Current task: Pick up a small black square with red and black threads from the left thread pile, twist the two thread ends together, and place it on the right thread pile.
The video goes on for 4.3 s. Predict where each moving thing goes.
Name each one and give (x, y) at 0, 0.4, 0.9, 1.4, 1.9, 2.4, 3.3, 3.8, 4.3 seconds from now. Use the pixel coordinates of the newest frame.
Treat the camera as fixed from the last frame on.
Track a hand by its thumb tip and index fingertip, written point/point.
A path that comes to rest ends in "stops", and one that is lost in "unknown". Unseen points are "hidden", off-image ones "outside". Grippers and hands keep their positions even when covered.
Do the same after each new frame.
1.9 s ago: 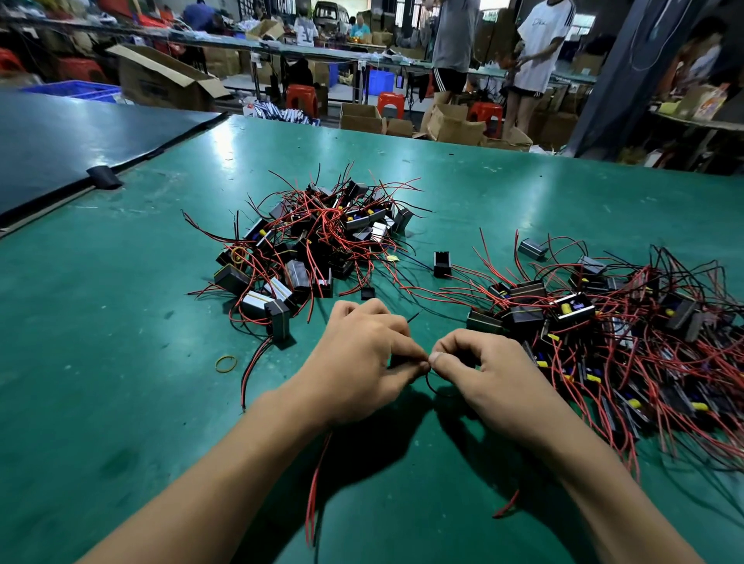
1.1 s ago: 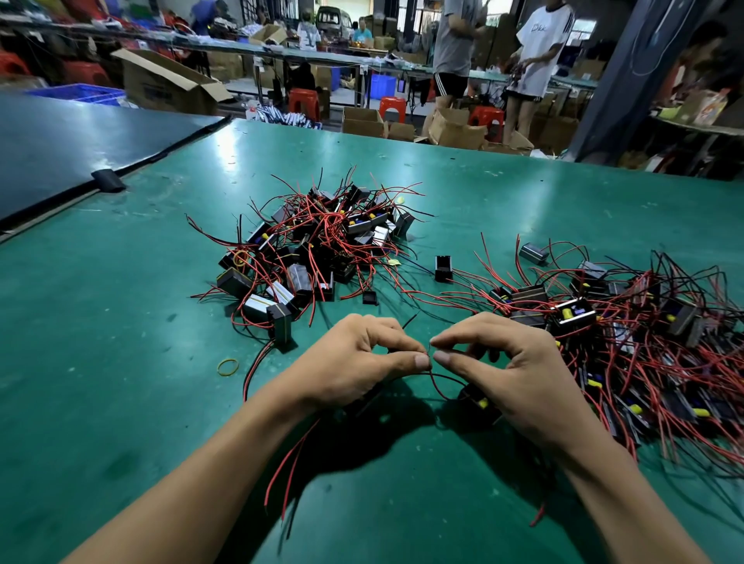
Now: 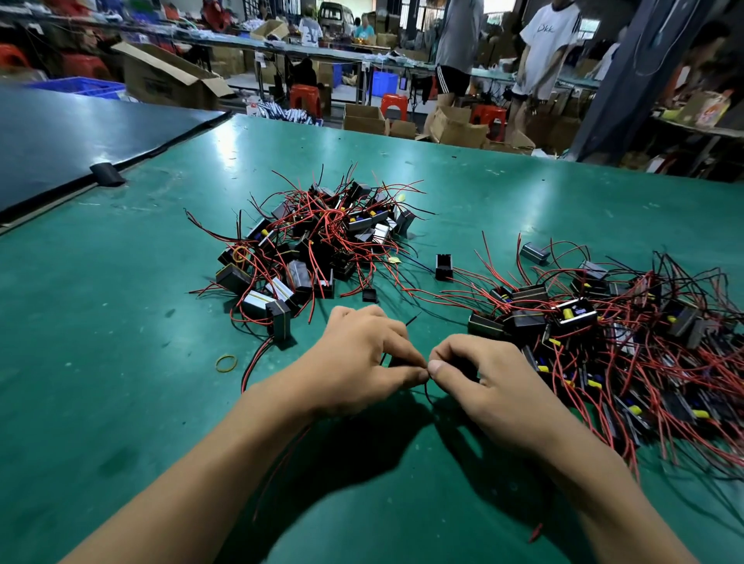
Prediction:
small black square module with red and black wires: hidden hidden hidden hidden hidden hidden (357, 387) (373, 394) (372, 391)
left hand: (433, 373)/(434, 375) (429, 365)/(428, 365) (428, 369)/(428, 367) (425, 364)/(426, 365) (422, 370)/(428, 374) (434, 372)/(435, 372) (401, 344)/(406, 326) (412, 341)/(419, 335) (412, 335)/(420, 328)
right hand: (428, 361)/(438, 379) (433, 367)/(429, 360) (424, 365)/(430, 367) (431, 359)/(435, 356) (425, 364)/(425, 364) (429, 369)/(437, 385) (430, 371)/(427, 371) (444, 342)/(443, 348) (435, 345)/(435, 351)

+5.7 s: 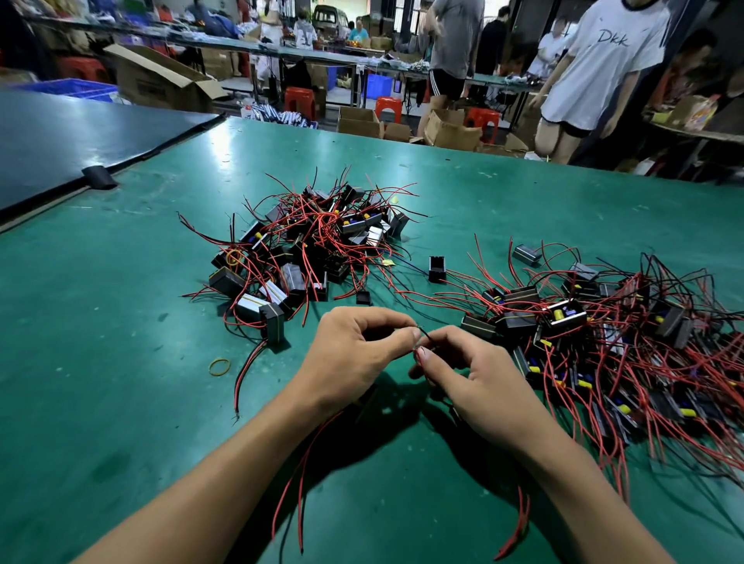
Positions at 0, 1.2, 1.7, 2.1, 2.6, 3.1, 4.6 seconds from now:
small black square module with red and black wires: hidden (473, 429) (482, 438) (483, 444) (488, 453) (476, 449) (479, 462)
left hand: (416, 333)/(417, 337) (418, 336)/(423, 339) (417, 348)/(424, 355) (415, 350)/(418, 357) (417, 354)/(421, 353) (409, 347)/(413, 354) (409, 358)/(414, 362)
right hand: (418, 350)/(417, 359) (430, 341)/(428, 330) (431, 351)/(423, 333) (425, 350)/(422, 346) (423, 344)/(427, 366) (422, 349)/(418, 337) (419, 360)/(418, 353)

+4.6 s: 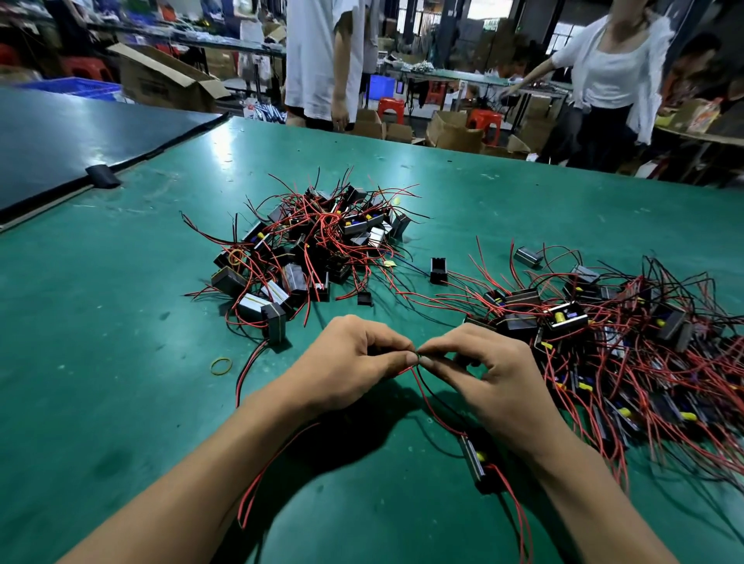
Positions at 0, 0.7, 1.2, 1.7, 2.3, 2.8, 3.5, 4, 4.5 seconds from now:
small black square module with red and black wires: hidden hidden hidden hidden (376, 380) (485, 345) (452, 339) stops
small black square module with red and black wires: (480, 462) (487, 471) (480, 459) (483, 467) (471, 447) (522, 393) (522, 393) (522, 393) hidden
small black square module with red and black wires: (274, 324) (274, 324) (274, 324) (274, 324) (274, 324) (274, 324) (274, 324) (306, 297) (343, 266)
left hand: (412, 357)/(416, 362) (418, 365)/(418, 365) (413, 355)/(417, 357) (412, 357)/(415, 360) (404, 329)/(409, 334) (420, 355)/(430, 356) unknown
right hand: (421, 359)/(420, 352) (423, 357)/(430, 374) (421, 353)/(425, 360) (421, 355)/(420, 355) (447, 330)/(446, 337) (563, 293)/(571, 281) (272, 299)/(276, 294) (252, 321)/(259, 298) (303, 239)/(310, 246)

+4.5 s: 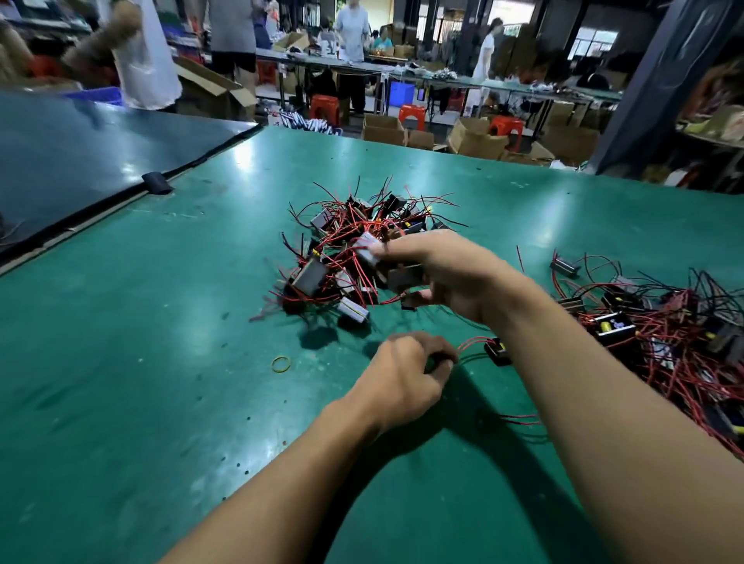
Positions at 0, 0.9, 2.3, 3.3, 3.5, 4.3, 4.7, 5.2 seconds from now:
small black square module with red and black wires: (406, 277) (450, 302) (495, 389) (503, 411) (508, 438) (525, 392) (515, 382) (516, 382)
small black square module with red and black wires: hidden (433, 280) (457, 373) (471, 395) (459, 384) (437, 371) (427, 366) (419, 361)
left hand: (442, 357)/(453, 354) (329, 263)/(363, 281) (463, 344)/(448, 356) (472, 404)/(452, 381) (462, 393)/(447, 368) (436, 373)/(424, 355) (432, 354)/(427, 340) (419, 327)/(393, 327)
right hand: (369, 251)/(371, 257) (423, 259)/(424, 283) (500, 340)/(489, 333) (487, 366)/(473, 360) (493, 394)/(476, 370) (520, 360)/(513, 336) (525, 357)/(525, 341) (496, 378)/(488, 369)

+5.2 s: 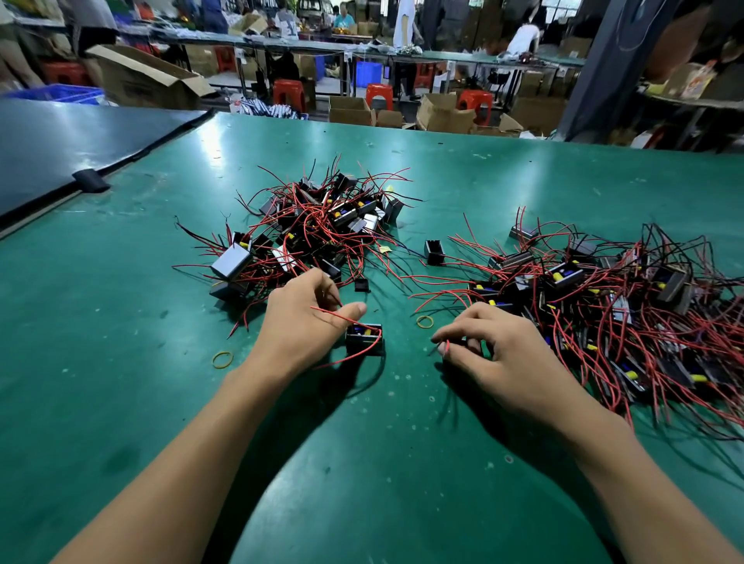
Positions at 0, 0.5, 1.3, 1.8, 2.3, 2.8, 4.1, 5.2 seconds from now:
small black square module with red and black wires: (460, 351) hidden hidden hidden (479, 395) hidden hidden hidden
small black square module with red and black wires: (365, 340) (394, 374) (392, 375) (383, 374) (369, 364) (363, 368) hidden hidden
left hand: (363, 305)/(336, 307) (394, 360)/(395, 350) (393, 346)/(393, 323) (383, 325)/(389, 323) (393, 322)/(394, 330) (393, 309)/(398, 307) (408, 308)/(420, 296) (421, 307)/(423, 303)
right hand: (441, 349)/(433, 340) (400, 387)/(392, 357) (418, 385)/(386, 370) (439, 356)/(433, 349) (460, 357)/(474, 365) (432, 335)/(433, 323) (431, 319)/(435, 318) (423, 322)/(426, 317)

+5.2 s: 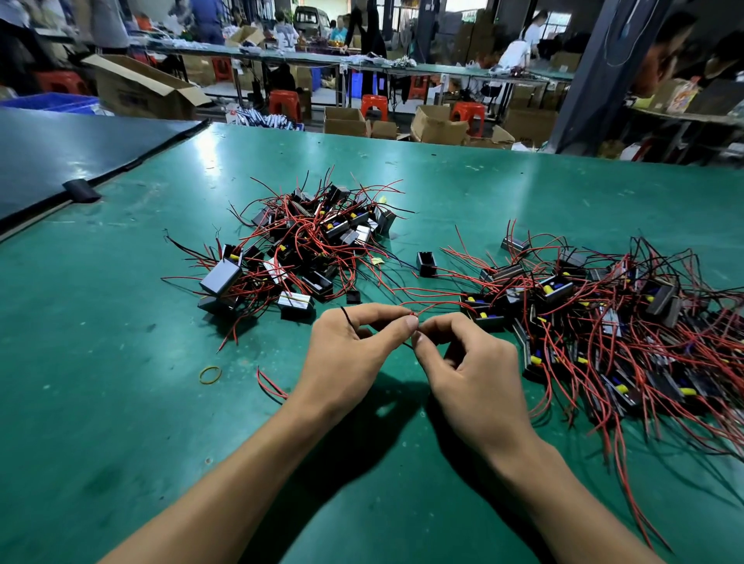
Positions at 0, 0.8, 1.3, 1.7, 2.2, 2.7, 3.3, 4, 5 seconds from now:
left hand: (413, 321)/(416, 318) (417, 331)/(420, 329) (413, 333)/(416, 326) (416, 334)/(421, 331) (416, 333)/(419, 329) (413, 333)/(417, 331) (414, 336)/(416, 332) (412, 339)/(413, 337) (368, 299)/(342, 317)
right hand: (416, 337)/(419, 331) (425, 323)/(427, 344) (424, 337)/(421, 329) (426, 333)/(431, 353) (430, 336)/(426, 329) (420, 337)/(427, 347) (421, 340)/(423, 343) (421, 339)/(418, 337) (421, 339)/(412, 347)

